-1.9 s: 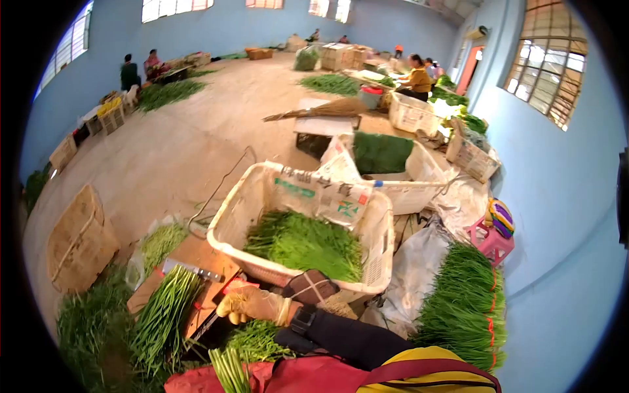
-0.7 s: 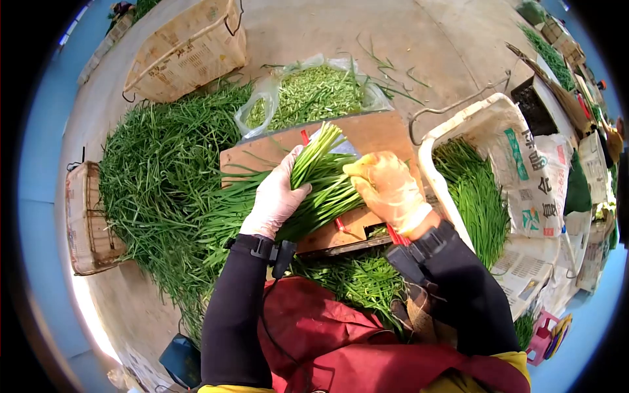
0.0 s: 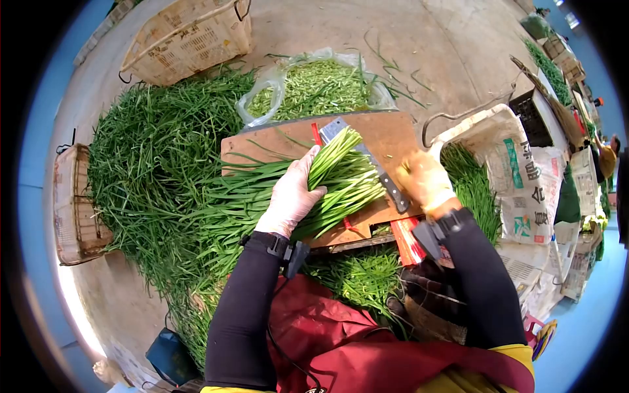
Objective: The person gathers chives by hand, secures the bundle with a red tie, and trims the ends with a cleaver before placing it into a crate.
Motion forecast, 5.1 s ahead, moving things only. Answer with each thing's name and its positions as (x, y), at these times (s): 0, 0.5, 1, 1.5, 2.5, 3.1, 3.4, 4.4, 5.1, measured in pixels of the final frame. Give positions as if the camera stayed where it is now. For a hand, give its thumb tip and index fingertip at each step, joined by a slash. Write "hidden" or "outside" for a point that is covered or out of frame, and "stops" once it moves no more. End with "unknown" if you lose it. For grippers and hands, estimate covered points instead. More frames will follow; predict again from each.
bundle of green chives: (290, 192) (286, 194) (285, 191) (288, 202) (278, 208) (263, 201) (261, 201) (264, 201) (271, 203)
red tie: (347, 223) (347, 223) (347, 223) (347, 223) (347, 223) (347, 223) (347, 223) (321, 157) (327, 187)
left hand: (322, 190)/(316, 146) (324, 186)/(316, 145) (323, 187)/(315, 145) (320, 204)/(323, 150) (325, 234)/(315, 169) (332, 216)/(318, 167) (330, 211)/(316, 154) (331, 212)/(313, 157) (331, 211)/(326, 163)
right hand: (400, 170)/(407, 172) (363, 171)/(366, 166) (363, 154)/(366, 153) (400, 234)/(394, 233) (332, 233)/(330, 228) (331, 149)/(340, 142) (329, 157)/(333, 153) (309, 141)/(310, 142) (324, 209)/(315, 202)

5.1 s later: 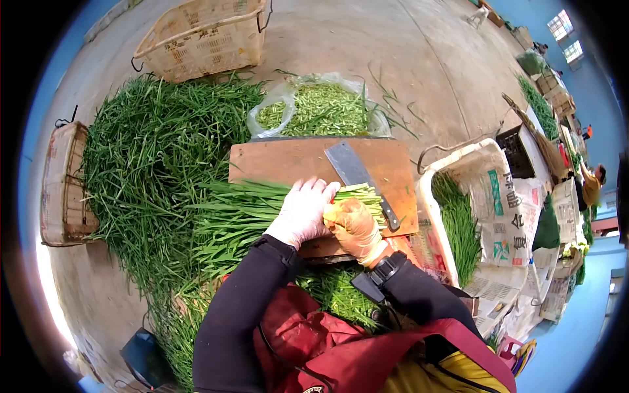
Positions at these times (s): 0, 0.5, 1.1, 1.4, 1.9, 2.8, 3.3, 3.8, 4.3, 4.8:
bundle of green chives: (280, 210) (293, 211) (290, 215) (286, 215) (283, 215) (286, 220) (288, 211) (292, 209) (288, 196) (287, 201)
red tie: (332, 201) (328, 201) (327, 195) (333, 221) (319, 228) (326, 209) (323, 207) (323, 205) (315, 188) (311, 187)
cleaver with black handle: (358, 177) (358, 177) (358, 177) (358, 177) (358, 177) (358, 177) (358, 177) (358, 177) (365, 183) (377, 179)
left hand: (334, 223)/(334, 179) (335, 228)/(328, 174) (335, 228)/(327, 173) (333, 233)/(329, 172) (318, 225)/(328, 179) (330, 222)/(327, 183) (323, 214)/(325, 167) (332, 224)/(322, 188) (329, 212)/(312, 162) (323, 223)/(309, 160)
right hand: (331, 219)/(325, 212) (403, 189)/(401, 173) (396, 192)/(382, 193) (331, 236)/(338, 226) (325, 233)/(326, 231) (328, 214)/(332, 205) (326, 212)/(326, 204) (383, 199)/(390, 179) (378, 216)/(379, 203) (375, 216)/(378, 203)

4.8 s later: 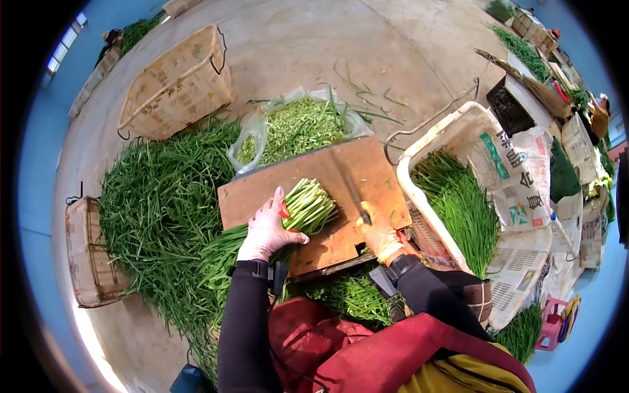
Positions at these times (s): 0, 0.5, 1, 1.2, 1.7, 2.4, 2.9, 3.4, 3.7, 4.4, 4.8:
bundle of green chives: (265, 228) (260, 232) (260, 239) (258, 239) (259, 239) (251, 244) (249, 247) (244, 250) (243, 250) (247, 252) (252, 252)
red tie: (284, 210) (282, 213) (281, 216) (281, 216) (284, 217) (288, 226) (282, 225) (283, 241) (278, 222) (285, 236) (288, 243)
cleaver with black handle: (348, 184) (330, 205) (340, 200) stops
left hand: (303, 240)/(277, 186) (302, 241)/(278, 190) (299, 241)/(275, 191) (299, 241)/(275, 191) (300, 244)/(276, 192) (293, 252)/(273, 193) (287, 257)/(272, 198) (293, 248)/(269, 200) (292, 247)/(262, 208) (297, 249)/(279, 221) (297, 248)/(277, 207)
right hand: (358, 220)/(359, 206) (348, 237)/(348, 223) (336, 231)/(337, 224) (317, 226)/(317, 229) (373, 200)/(367, 204) (300, 250)/(306, 237) (287, 246)/(286, 241) (274, 226)/(274, 213) (281, 230)/(281, 225) (255, 226)/(254, 220) (294, 252)/(292, 243)

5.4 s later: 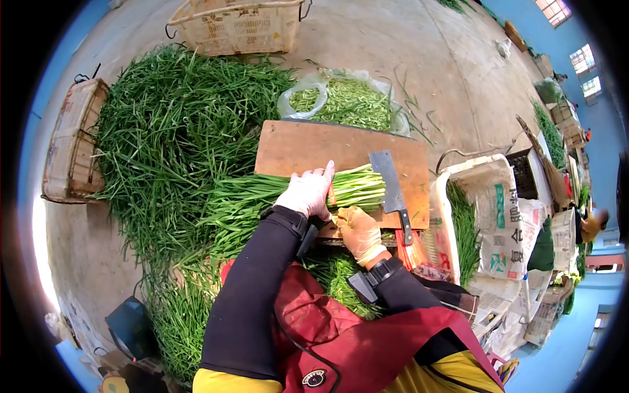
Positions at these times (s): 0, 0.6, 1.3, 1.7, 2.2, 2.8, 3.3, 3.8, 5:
bundle of green chives: (290, 198) (288, 198) (299, 185) (302, 188) (303, 188) (298, 192) (297, 192) (291, 192) (292, 190)
red tie: (331, 201) (327, 193) (333, 188) (334, 193) (336, 194) (336, 197) (334, 198) (335, 197) hidden
cleaver with black handle: (391, 189) (391, 189) (391, 189) (391, 189) (402, 171) (387, 181) (385, 188) stops
left hand: (326, 217)/(331, 160) (336, 214)/(328, 169) (334, 189)/(341, 141) (342, 202)/(332, 156) (344, 208)/(333, 153) (341, 209)/(332, 156) (340, 209)/(332, 157) (339, 208)/(329, 158) (325, 185)/(320, 160)
right hand: (336, 216)/(337, 212) (327, 200)/(330, 196) (334, 197)/(331, 192) (385, 198)/(388, 183) (402, 208)/(407, 189) (393, 210)/(396, 198) (396, 174)/(395, 172) (355, 206)/(349, 183) (335, 202)/(333, 192)

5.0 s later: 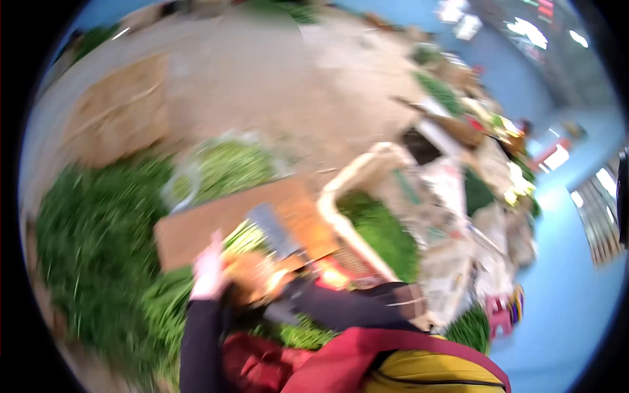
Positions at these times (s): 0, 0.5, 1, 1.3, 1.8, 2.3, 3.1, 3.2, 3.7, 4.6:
bundle of green chives: (201, 273) (212, 264) (213, 264) (204, 269) (199, 273) (192, 271) (193, 271) (195, 270) (196, 270) (189, 274)
left hand: (226, 257)/(213, 236) (236, 262)/(215, 230) (230, 269)/(227, 263) (227, 267)/(228, 265) (226, 261)/(224, 259) (221, 249)/(222, 247) (226, 243)/(223, 246) (228, 244)/(226, 246) (223, 270)/(230, 254) (229, 267)/(230, 264)
right hand: (228, 273)/(224, 264) (226, 266)/(227, 266) (235, 270)/(237, 269) (235, 269)/(236, 269) (233, 264)/(231, 264) (231, 262)/(231, 262) (228, 268)/(226, 267) (229, 268)/(227, 267) (229, 270)/(227, 268) (232, 249)/(231, 245)

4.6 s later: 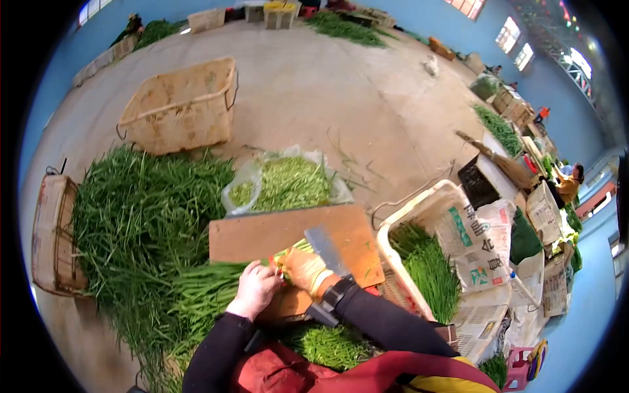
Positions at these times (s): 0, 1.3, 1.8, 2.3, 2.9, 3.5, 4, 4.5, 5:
bundle of green chives: (236, 280) (236, 285) (247, 281) (265, 278) (263, 286) (255, 288) (253, 287) (257, 286) (239, 279)
red tie: (275, 265) (278, 275) (277, 276) (281, 276) (278, 282) (273, 273) (275, 271) (272, 275) (240, 288)
cleaver with black handle: (327, 253) (327, 253) (327, 253) (327, 253) (328, 256) (336, 271) (322, 263) (309, 251) (323, 289)
left hand: (278, 281)/(279, 279) (271, 285)/(281, 276) (274, 269)/(270, 269) (284, 275)/(275, 236) (313, 296)/(313, 246) (315, 284)/(301, 248) (316, 283)/(302, 254) (313, 282)/(298, 250) (258, 265)/(233, 236)
right hand: (284, 265)/(283, 261) (293, 278)/(289, 268) (281, 294)/(282, 291) (353, 271)/(357, 257) (347, 280)/(348, 262) (359, 299)/(356, 269) (344, 296)/(340, 267) (326, 278)/(327, 259) (353, 277)/(349, 272)

